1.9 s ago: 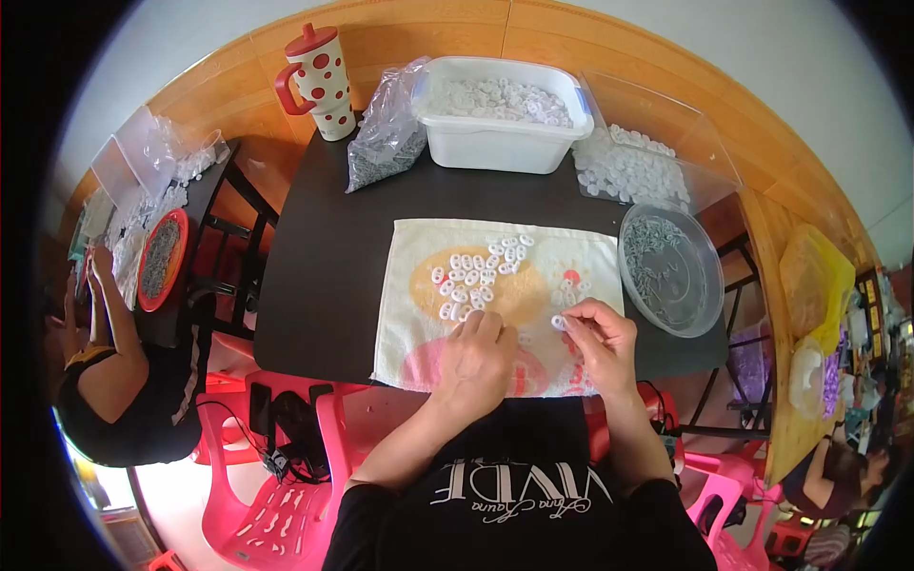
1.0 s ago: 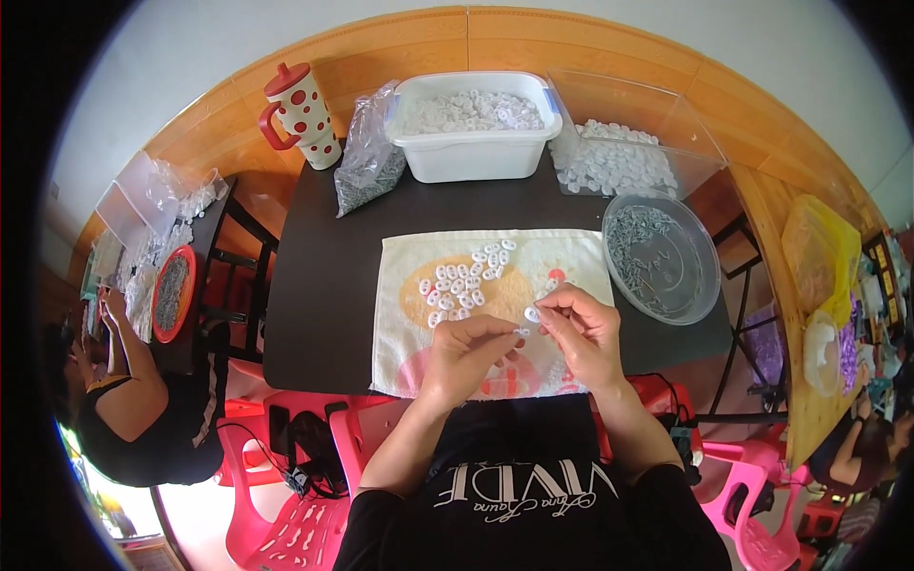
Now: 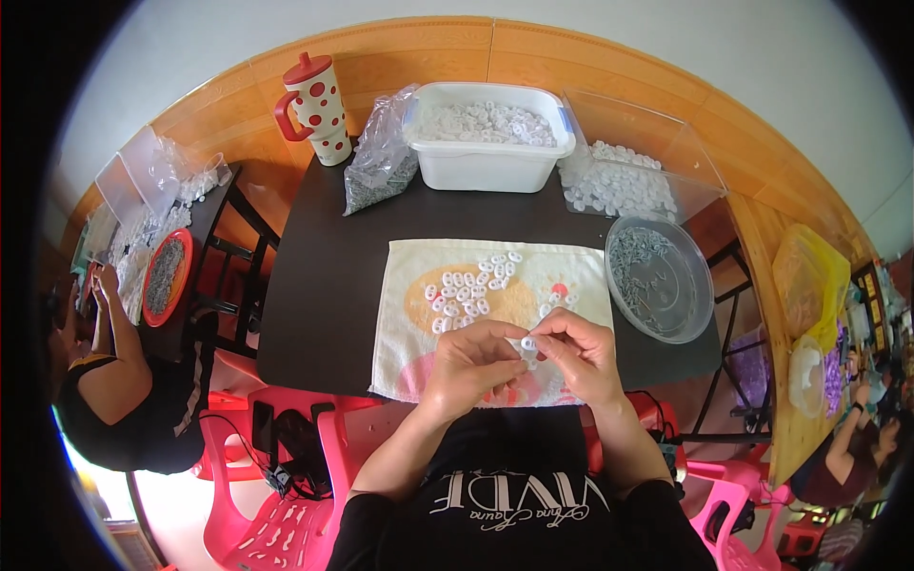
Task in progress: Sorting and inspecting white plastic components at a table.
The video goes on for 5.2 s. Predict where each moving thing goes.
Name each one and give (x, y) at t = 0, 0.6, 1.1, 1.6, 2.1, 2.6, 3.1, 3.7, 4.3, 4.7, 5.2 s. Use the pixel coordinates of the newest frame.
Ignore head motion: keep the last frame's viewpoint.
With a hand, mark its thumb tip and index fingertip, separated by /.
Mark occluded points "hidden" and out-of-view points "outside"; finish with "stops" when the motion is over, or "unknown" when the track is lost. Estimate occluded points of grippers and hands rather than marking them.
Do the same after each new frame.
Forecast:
white oval plastic cap: (528, 343) (528, 354) (532, 359) (531, 360) (530, 365) (520, 367) hidden hidden hidden hidden hidden
left hand: (519, 364)/(524, 334) (520, 367)/(528, 345) (522, 374)/(528, 351) (520, 372)/(527, 351) (521, 375)/(528, 357) (512, 372)/(521, 359) (505, 383)/(514, 377) (504, 398)/(514, 385) (513, 384)/(523, 369) (508, 379)/(517, 370) (494, 373)/(498, 361)
right hand: (538, 341)/(531, 338) (539, 355)/(533, 348) (544, 365)/(537, 351) (542, 366)/(537, 356) (541, 377)/(534, 362) (544, 376)/(530, 370) (536, 395)/(535, 388) (533, 407)/(543, 401) (548, 375)/(549, 377) (635, 202)/(635, 202) (529, 351)/(526, 336)

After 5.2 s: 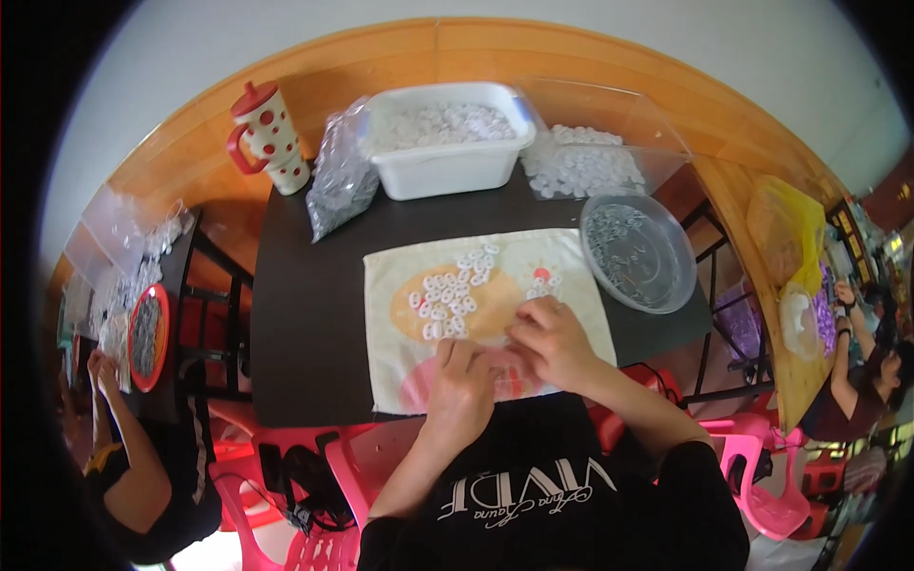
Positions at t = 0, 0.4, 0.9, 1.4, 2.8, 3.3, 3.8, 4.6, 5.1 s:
white oval plastic base: hidden hidden hidden hidden hidden hidden (526, 307) (526, 343) (526, 346)
left hand: (492, 373)/(494, 361) (497, 361)/(506, 338) (492, 360)/(501, 351) (502, 359)/(509, 346) (510, 352)/(517, 337) (483, 298)/(479, 290) (512, 312)/(518, 304) (518, 351)/(517, 314) (515, 353)/(513, 323)
right hand: (522, 345)/(516, 331) (522, 361)/(515, 353) (643, 249)/(639, 239) (638, 267)/(631, 260) (629, 252)/(634, 253) (567, 355)/(560, 349) (569, 337)/(569, 331) (539, 335)/(538, 325) (538, 341)/(532, 340)

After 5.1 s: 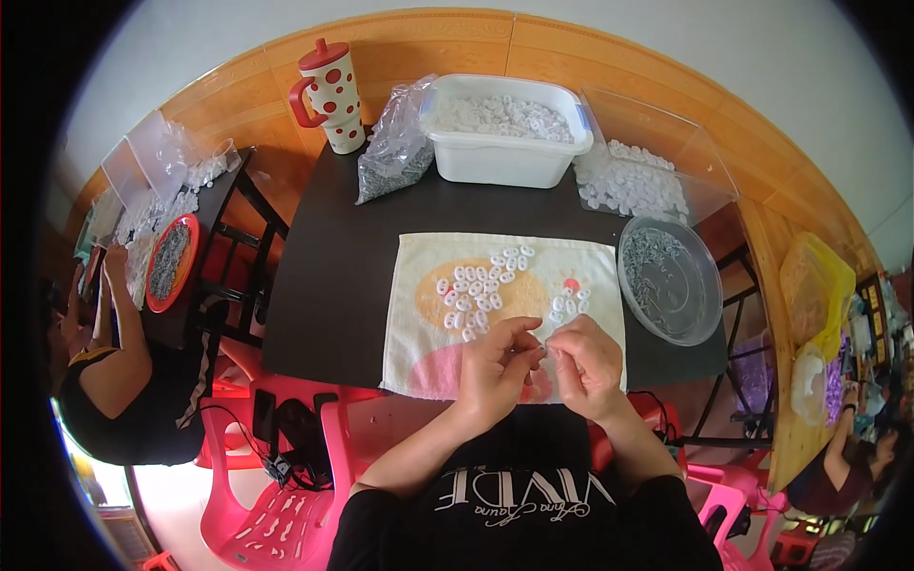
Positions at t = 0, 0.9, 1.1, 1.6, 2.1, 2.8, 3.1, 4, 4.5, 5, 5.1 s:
white oval plastic base: (544, 348) (546, 337) (543, 336) (551, 338) (578, 332) (542, 345) (540, 345) (542, 351) hidden hidden hidden
white oval plastic cap: hidden hidden hidden hidden hidden (525, 326) (527, 331) (537, 342) hidden hidden hidden
left hand: (532, 353)/(536, 323) (535, 344)/(543, 332) (533, 345)/(544, 328) (538, 345)/(545, 333) (510, 345)/(517, 328) (511, 331)/(520, 315) (513, 334)/(522, 318) (528, 355)/(533, 333) (519, 368)/(539, 339) (503, 378)/(513, 371) (503, 379)/(514, 370)
right hand: (557, 346)/(552, 343) (553, 346)/(566, 333) (550, 342)/(558, 337) (550, 346)/(555, 340) (585, 332)/(583, 331) (545, 349)/(548, 344) (547, 347)/(549, 344) (552, 350)/(551, 344) (547, 368)/(541, 357) (530, 384)/(532, 379) (529, 388)/(532, 382)

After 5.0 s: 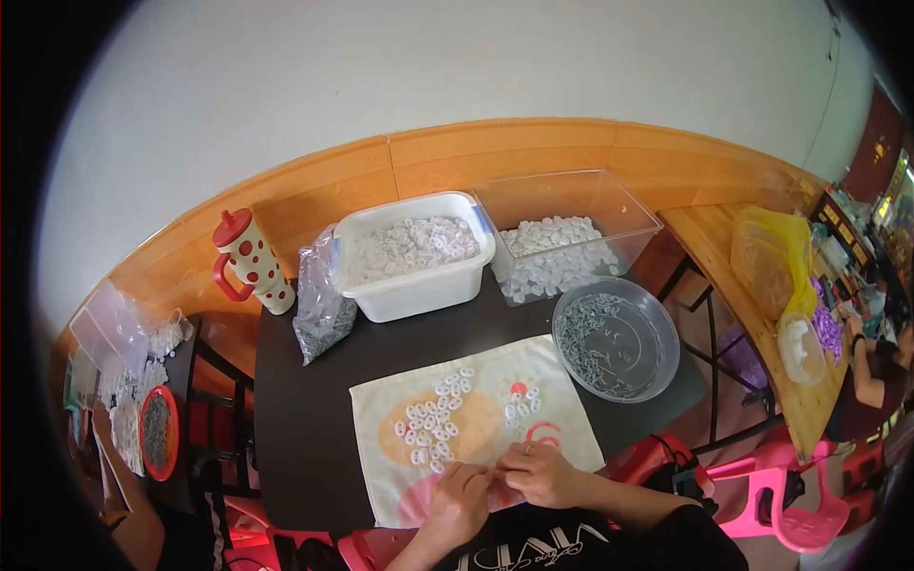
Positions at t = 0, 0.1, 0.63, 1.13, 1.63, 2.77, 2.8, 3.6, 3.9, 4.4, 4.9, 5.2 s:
white oval plastic base: hidden hidden hidden hidden hidden hidden hidden (481, 454) (487, 452) (495, 451) stops
left hand: (483, 487)/(490, 479) (484, 488)/(490, 479) (485, 490)/(488, 487) (492, 485)/(494, 474) (497, 484)/(501, 470) (490, 484)/(495, 477) (488, 485)/(492, 478) (476, 456)/(480, 451) (480, 456)/(488, 450) (485, 455)/(495, 450) (492, 456)/(499, 452) (493, 457)/(499, 453)
right hand: (511, 484)/(510, 480) (511, 488)/(511, 483) (515, 491)/(516, 485) (562, 288)/(564, 289) (465, 408)/(449, 403) (453, 445)/(446, 433) (455, 442)/(448, 430) (592, 360)/(589, 353) (614, 347)/(609, 339) (526, 431)/(519, 429) (504, 445)/(499, 445) (504, 445)/(501, 446)

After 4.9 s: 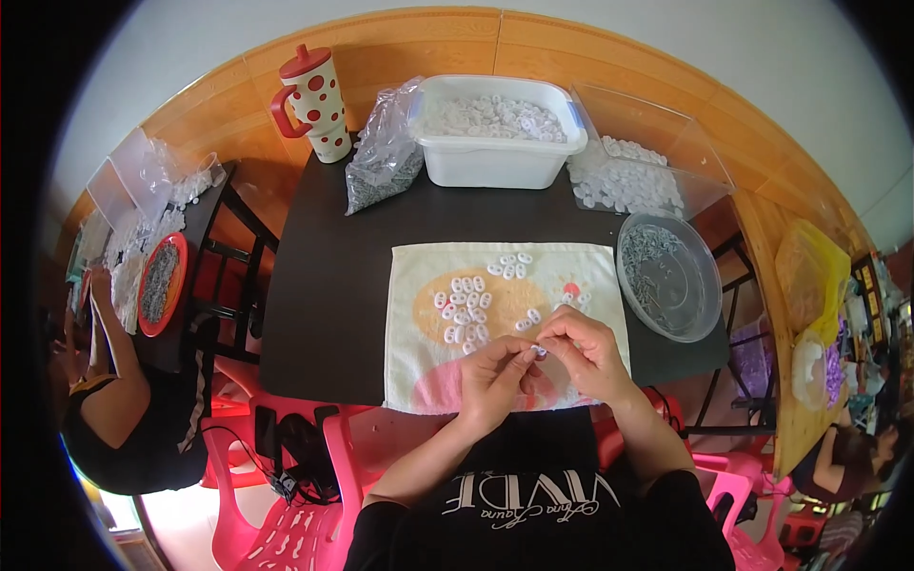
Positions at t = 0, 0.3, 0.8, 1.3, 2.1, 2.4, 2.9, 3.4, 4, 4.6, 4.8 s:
white oval plastic base: (538, 351) (538, 350) (535, 355) (535, 349) (519, 353) (520, 351) (534, 356) (534, 356) hidden hidden hidden
white oval plastic cap: (534, 315) (534, 315) (534, 315) (534, 315) (533, 319) (532, 320) (544, 340) (534, 349) (532, 351) hidden hidden
left hand: (529, 352)/(537, 349) (530, 352)/(537, 351) (527, 352)/(534, 349) (527, 352)/(536, 350) (510, 359)/(508, 348) (512, 354)/(505, 329) (527, 365)/(526, 330) (524, 367)/(524, 335) (523, 364)/(527, 338) (514, 374)/(525, 359) (511, 378)/(523, 366)
right hand: (547, 342)/(544, 340) (548, 341)/(546, 341) (543, 348)/(545, 346) (551, 337)/(544, 328) (543, 333)/(532, 320) (541, 326)/(535, 316) (550, 340)/(541, 333) (544, 348)/(535, 340) (549, 356)/(537, 346) (544, 385)/(538, 372) (543, 388)/(538, 375)

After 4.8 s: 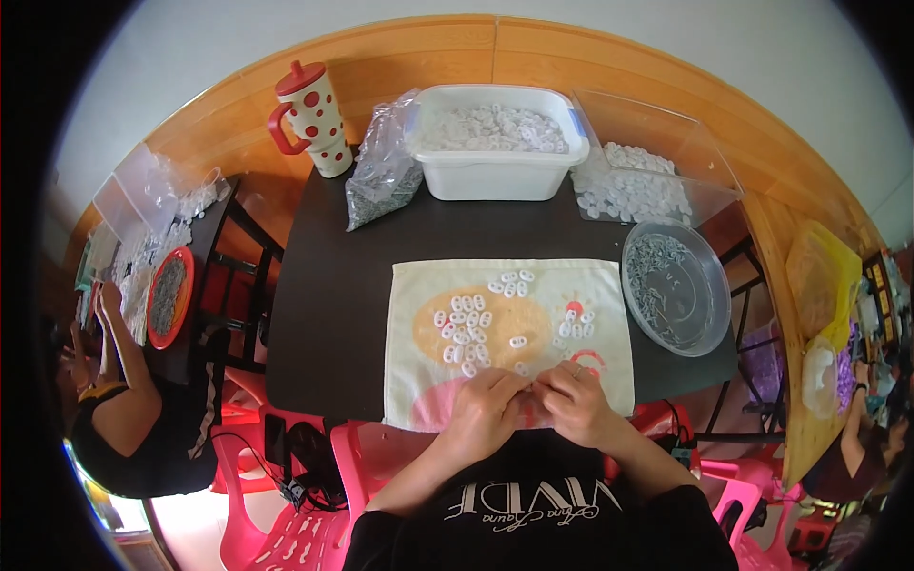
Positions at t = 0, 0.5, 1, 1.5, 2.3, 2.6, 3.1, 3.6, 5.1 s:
white oval plastic base: hidden hidden hidden hidden hidden hidden (513, 359) (545, 361) (553, 378)
left hand: (512, 395)/(524, 383) (509, 408)/(520, 394) (519, 397)/(527, 385) (474, 391)/(476, 375) (464, 383)/(466, 369) (465, 369)/(464, 359) (504, 359)/(513, 343) (539, 370)/(545, 354) (549, 384)/(555, 375)
right hand: (544, 405)/(539, 392) (539, 410)/(538, 399) (603, 326)/(604, 326) (566, 326)/(554, 306) (509, 361)/(503, 352) (545, 385)/(538, 380) (554, 369)/(552, 370) (575, 373)/(575, 368) (691, 291)/(689, 283)

